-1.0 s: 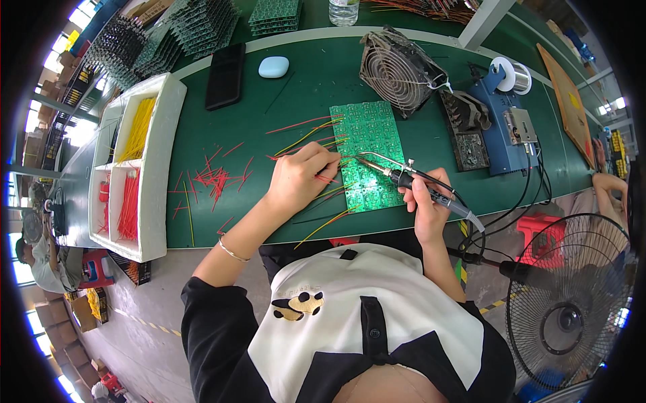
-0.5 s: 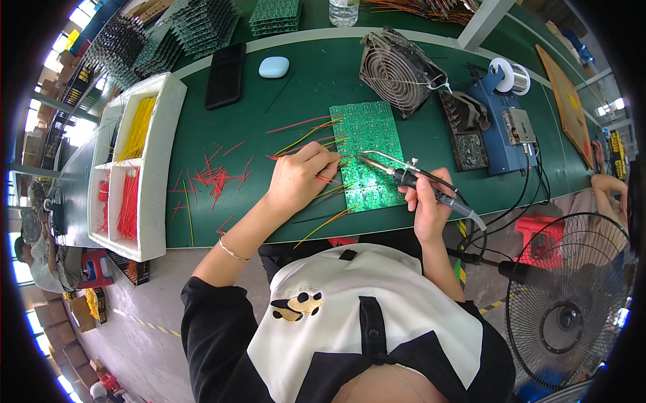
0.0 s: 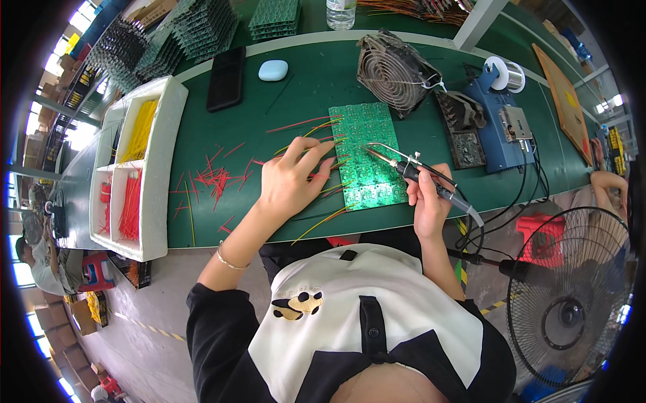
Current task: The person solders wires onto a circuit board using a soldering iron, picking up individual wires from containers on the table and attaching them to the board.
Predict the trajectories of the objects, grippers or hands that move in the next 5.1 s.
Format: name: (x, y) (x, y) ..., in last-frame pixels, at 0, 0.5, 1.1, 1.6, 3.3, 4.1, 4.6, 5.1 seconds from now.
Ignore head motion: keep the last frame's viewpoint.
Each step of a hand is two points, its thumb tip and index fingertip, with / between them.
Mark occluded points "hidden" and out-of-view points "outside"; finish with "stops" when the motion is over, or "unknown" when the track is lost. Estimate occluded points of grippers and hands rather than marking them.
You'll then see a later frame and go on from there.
soldering iron with solder feed tube: (416, 174) (403, 158) (409, 175) (408, 180) (404, 180) (417, 176) (419, 188) (417, 196)
green circuit board with wires: (368, 156) (357, 138) stops
short red wire: (311, 175) (327, 188) (324, 166) (327, 162) (328, 160) (329, 159) (316, 165) (315, 164)
left hand: (329, 162)/(329, 150) (346, 196)/(339, 166) (319, 163)/(320, 160) (323, 164)/(327, 159) (322, 162)/(327, 156) (324, 164)/(327, 159) (316, 180)/(318, 164) (325, 188)/(332, 182)
right hand: (425, 172)/(421, 176) (410, 155)/(406, 155) (417, 175)/(415, 175) (413, 179)/(414, 177) (409, 177)/(409, 178) (426, 174)/(424, 177) (430, 184)/(427, 188) (426, 194)/(426, 196)

